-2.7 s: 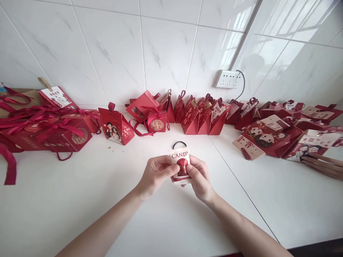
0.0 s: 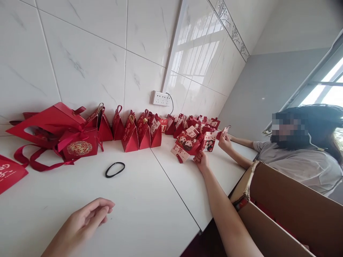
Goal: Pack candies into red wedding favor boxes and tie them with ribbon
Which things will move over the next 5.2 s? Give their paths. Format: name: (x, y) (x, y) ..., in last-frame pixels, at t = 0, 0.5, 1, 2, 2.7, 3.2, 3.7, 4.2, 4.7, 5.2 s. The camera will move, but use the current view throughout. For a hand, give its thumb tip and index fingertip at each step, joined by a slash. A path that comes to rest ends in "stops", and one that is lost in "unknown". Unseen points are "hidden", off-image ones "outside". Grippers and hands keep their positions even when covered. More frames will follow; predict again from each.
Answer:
red and white candy packet: hidden hidden hidden (150, 151) (90, 204) (91, 205) outside hidden hidden hidden
left hand: (111, 207)/(110, 210) (110, 206)/(111, 212) (112, 207)/(113, 211) (106, 205)/(113, 207) (71, 192)/(75, 209) (79, 197)/(76, 215) outside unknown

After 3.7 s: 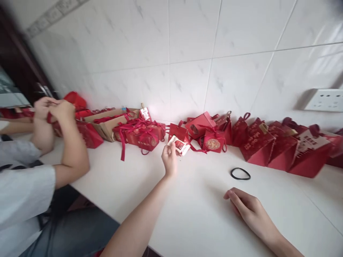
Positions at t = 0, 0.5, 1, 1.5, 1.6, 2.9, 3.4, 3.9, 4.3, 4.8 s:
red and white candy packet: (179, 146) (110, 149) hidden hidden hidden hidden hidden hidden hidden hidden
left hand: (173, 142)/(174, 147) (107, 150)/(107, 150) (112, 152)/(101, 148) (225, 186)/(227, 202) (236, 197)/(240, 215) (227, 181)/(224, 198) (226, 187)/(226, 201) unknown
right hand: (228, 191)/(226, 204) (226, 192)/(225, 205) (226, 190)/(223, 202) (233, 180)/(243, 203) (232, 186)/(240, 207) unknown

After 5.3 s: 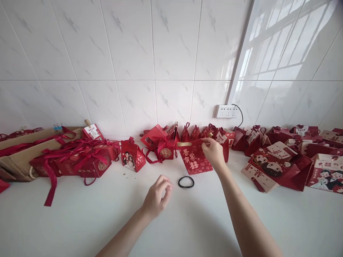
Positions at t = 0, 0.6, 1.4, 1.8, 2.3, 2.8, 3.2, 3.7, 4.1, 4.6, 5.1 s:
red triangular favor box with gold ribbon: (196, 157) (167, 187) (173, 190) (171, 192) (169, 191) (170, 192) (164, 198) stops
left hand: (169, 186)/(172, 190) (161, 177)/(157, 175) (169, 182)/(158, 182) (165, 181)/(158, 179) (164, 180)/(158, 180) (165, 181)/(154, 181) (160, 177)/(158, 178) (161, 178)/(166, 175) stops
right hand: (204, 144)/(200, 141) (162, 167)/(158, 161) (170, 170)/(172, 168) (170, 169)/(172, 171) (173, 166)/(170, 170) (171, 169)/(172, 172) (162, 170)/(166, 177) unknown

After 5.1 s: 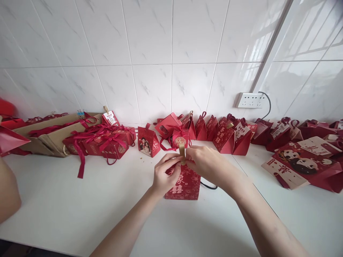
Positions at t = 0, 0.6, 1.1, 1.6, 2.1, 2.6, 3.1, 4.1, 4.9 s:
left hand: (178, 163)/(185, 158) (179, 162)/(186, 158) (179, 166)/(186, 160) (178, 165)/(186, 159) (177, 162)/(185, 158) (178, 162)/(185, 158) (178, 162)/(184, 158) (180, 163)/(179, 159) (180, 165)/(180, 162)

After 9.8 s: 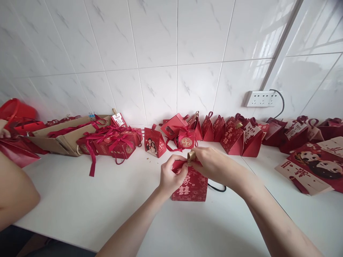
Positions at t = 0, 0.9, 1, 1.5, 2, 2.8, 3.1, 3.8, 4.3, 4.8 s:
right hand: (197, 161)/(199, 168) (196, 161)/(197, 168) (196, 160)/(198, 168) (197, 161)/(198, 168) (197, 161)/(200, 168) (196, 161)/(197, 167) (196, 161)/(197, 167) (200, 160)/(199, 168) (199, 152)/(197, 158) (195, 156)/(195, 158)

